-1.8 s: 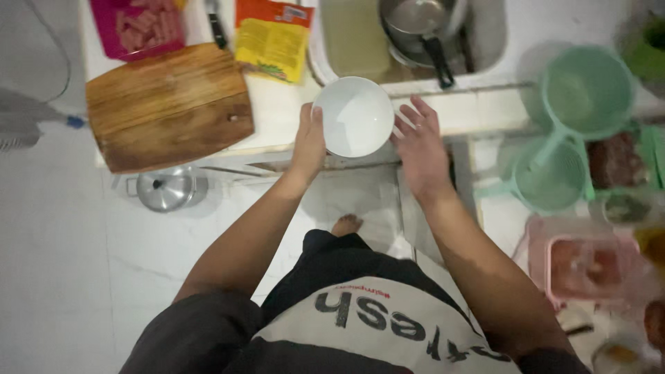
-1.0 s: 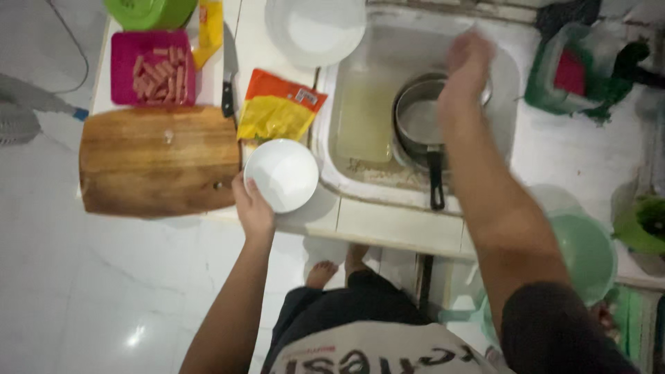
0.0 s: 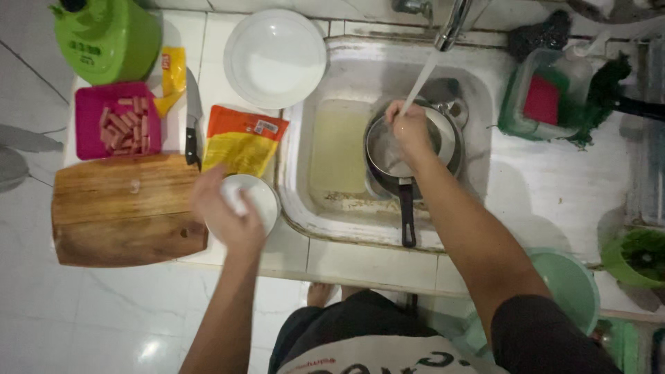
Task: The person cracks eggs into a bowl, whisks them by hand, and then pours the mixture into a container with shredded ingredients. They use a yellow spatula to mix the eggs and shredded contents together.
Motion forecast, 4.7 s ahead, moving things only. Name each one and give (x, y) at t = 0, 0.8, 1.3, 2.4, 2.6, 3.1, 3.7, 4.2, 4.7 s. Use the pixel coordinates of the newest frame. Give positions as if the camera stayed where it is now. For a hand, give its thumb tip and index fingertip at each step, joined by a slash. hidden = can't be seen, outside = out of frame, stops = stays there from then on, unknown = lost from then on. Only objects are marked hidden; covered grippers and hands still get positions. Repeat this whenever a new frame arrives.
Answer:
black-handled utensil: hidden hidden hidden (603, 342) (609, 340) (625, 348) (627, 350) (624, 358) outside
left hand: (240, 193)/(221, 173) (437, 64)/(432, 77) (395, 125)/(390, 115) (546, 355)/(541, 336) (616, 341)/(612, 322) (635, 355)/(641, 354) (641, 361)/(646, 361) (639, 368)/(646, 372) outside
right hand: (393, 122)/(388, 122) (464, 51)/(462, 31) (395, 142)/(399, 122) outside outside outside outside outside outside

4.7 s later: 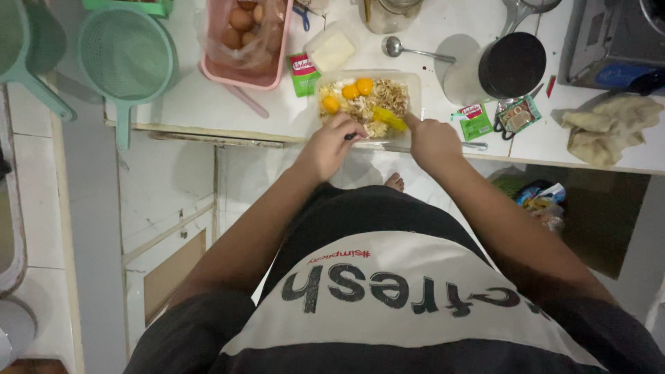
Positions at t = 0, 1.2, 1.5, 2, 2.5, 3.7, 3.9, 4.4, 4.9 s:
yellow spatula: (397, 123) (410, 102) (393, 114) (384, 97) (410, 117) (364, 115) (367, 132) (353, 105) (368, 135)
black-handled utensil: (351, 134) (322, 129) (323, 120) (330, 134) (330, 124) (310, 148) (311, 147) (317, 161) (318, 144)
left hand: (355, 140)/(363, 135) (327, 130)/(332, 126) (329, 122)/(332, 117) (330, 138)/(337, 129) (337, 126)/(340, 121) (313, 152)/(317, 146) (313, 148)/(317, 142) (319, 165)/(326, 159) (315, 152)/(323, 137)
right hand: (418, 134)/(407, 117) (429, 117)/(418, 100) (417, 139)/(397, 120) (405, 116)/(387, 102) (425, 130)/(417, 121) (382, 134)/(375, 125) (386, 150)/(369, 137) (372, 116)/(360, 106) (391, 153)/(373, 140)

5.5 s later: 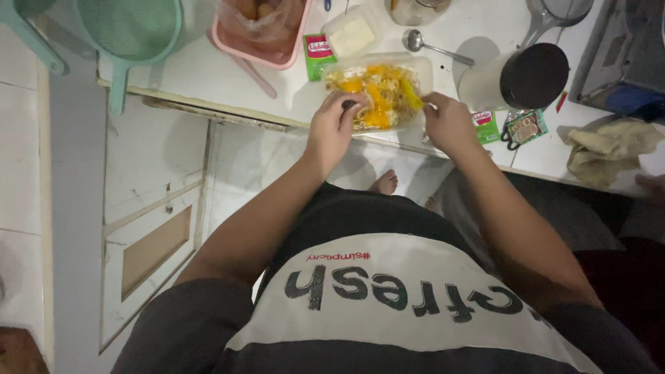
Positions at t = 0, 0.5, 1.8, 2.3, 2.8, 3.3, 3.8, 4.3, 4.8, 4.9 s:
yellow spatula: (416, 100) (383, 119) (435, 69) (458, 84) (429, 74) (399, 98) (435, 97) (420, 75) (392, 102) (387, 103)
black-handled utensil: (350, 104) (347, 96) (384, 47) (362, 63) (348, 60) (358, 48) (344, 78) (342, 61) (346, 59) (348, 59)
clear plastic container of noodles and eggs: (378, 93) (380, 91) (406, 71) (405, 75) (395, 81) stops
left hand: (357, 106)/(360, 100) (353, 98)/(354, 93) (391, 52)/(396, 46) (369, 68)/(373, 62) (355, 58)/(359, 52) (363, 50)/(367, 44) (350, 83)/(355, 74) (348, 61)/(352, 54) (353, 60)/(356, 51) (354, 61)/(359, 51)
right hand: (425, 106)/(421, 99) (406, 144)/(391, 125) (452, 91)/(444, 78) (474, 87)/(472, 83) (440, 75)/(440, 77) (427, 121)/(418, 108) (448, 110)/(458, 112) (431, 81)/(433, 75) (411, 130)/(410, 114) (399, 128)/(401, 113)

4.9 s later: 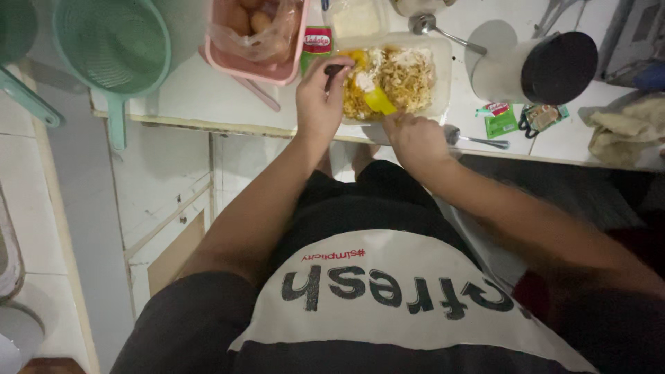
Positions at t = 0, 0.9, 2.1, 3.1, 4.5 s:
yellow spatula: (384, 106) (415, 102) (423, 67) (423, 54) (432, 96)
black-handled utensil: (336, 70) (361, 66) (356, 118) (341, 92) (340, 104)
left hand: (343, 70)/(346, 60) (368, 71)/(372, 65) (360, 121)/(369, 111) (347, 92)/(348, 84) (348, 105)/(352, 98)
right hand: (399, 130)/(400, 114) (431, 124)/(432, 119) (428, 97)/(431, 82) (440, 86)/(431, 55) (441, 98)/(441, 93)

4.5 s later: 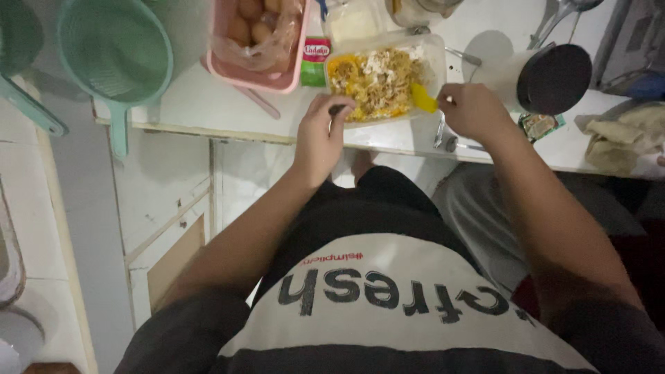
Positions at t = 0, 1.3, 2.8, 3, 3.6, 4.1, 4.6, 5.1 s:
yellow spatula: (429, 102) (351, 74) (384, 95) (401, 103) (438, 97) (409, 94) (436, 102) (421, 107)
black-handled utensil: (339, 108) (324, 125) (338, 130) (338, 123) (324, 110) (333, 90) (380, 114) (366, 99)
clear plastic container of noodles and eggs: (386, 81) (370, 85) (373, 88) (379, 89) (387, 92) (386, 87) (384, 83) (392, 85)
left hand: (346, 110)/(350, 103) (327, 127)/(332, 117) (341, 143)/(348, 128) (339, 133)/(346, 122) (331, 112)/(335, 105) (341, 90)/(344, 83) (384, 119)/(393, 110) (375, 99)/(377, 91)
right hand: (438, 103)/(438, 98) (386, 74)/(365, 67) (415, 96)/(395, 95) (429, 116)/(411, 110) (455, 114)/(452, 108) (422, 102)/(419, 93) (448, 111)/(451, 107) (433, 119)/(437, 117)

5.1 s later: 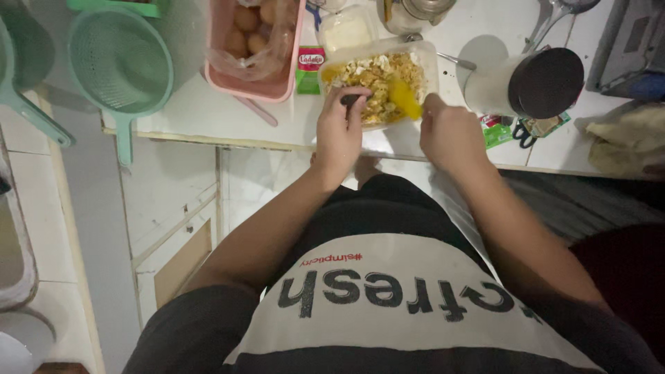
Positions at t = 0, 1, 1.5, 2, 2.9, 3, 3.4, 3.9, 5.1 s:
yellow spatula: (410, 105) (403, 100) (434, 102) (408, 107) (396, 80) (379, 73) (333, 65) (411, 95) (404, 96)
black-handled utensil: (353, 100) (350, 112) (326, 120) (317, 103) (366, 129) (371, 135) (364, 134) (361, 134) (344, 128)
clear plastic container of noodles and eggs: (379, 84) (377, 86) (373, 88) (373, 87) (368, 81) (367, 80) (364, 84) (377, 91) (391, 98)
left hand: (362, 100)/(364, 92) (355, 116)/(360, 107) (331, 124)/(337, 116) (326, 106)/(330, 100) (361, 145)/(377, 128) (364, 146)/(377, 130) (356, 143)/(363, 129) (357, 149)/(366, 129) (347, 128)/(352, 120)
right hand: (423, 116)/(427, 114) (415, 107)/(420, 106) (453, 113)/(450, 105) (419, 106)/(415, 100) (424, 87)/(412, 77) (405, 77)/(399, 70) (363, 68)/(355, 64) (443, 99)/(418, 90) (424, 106)/(412, 93)

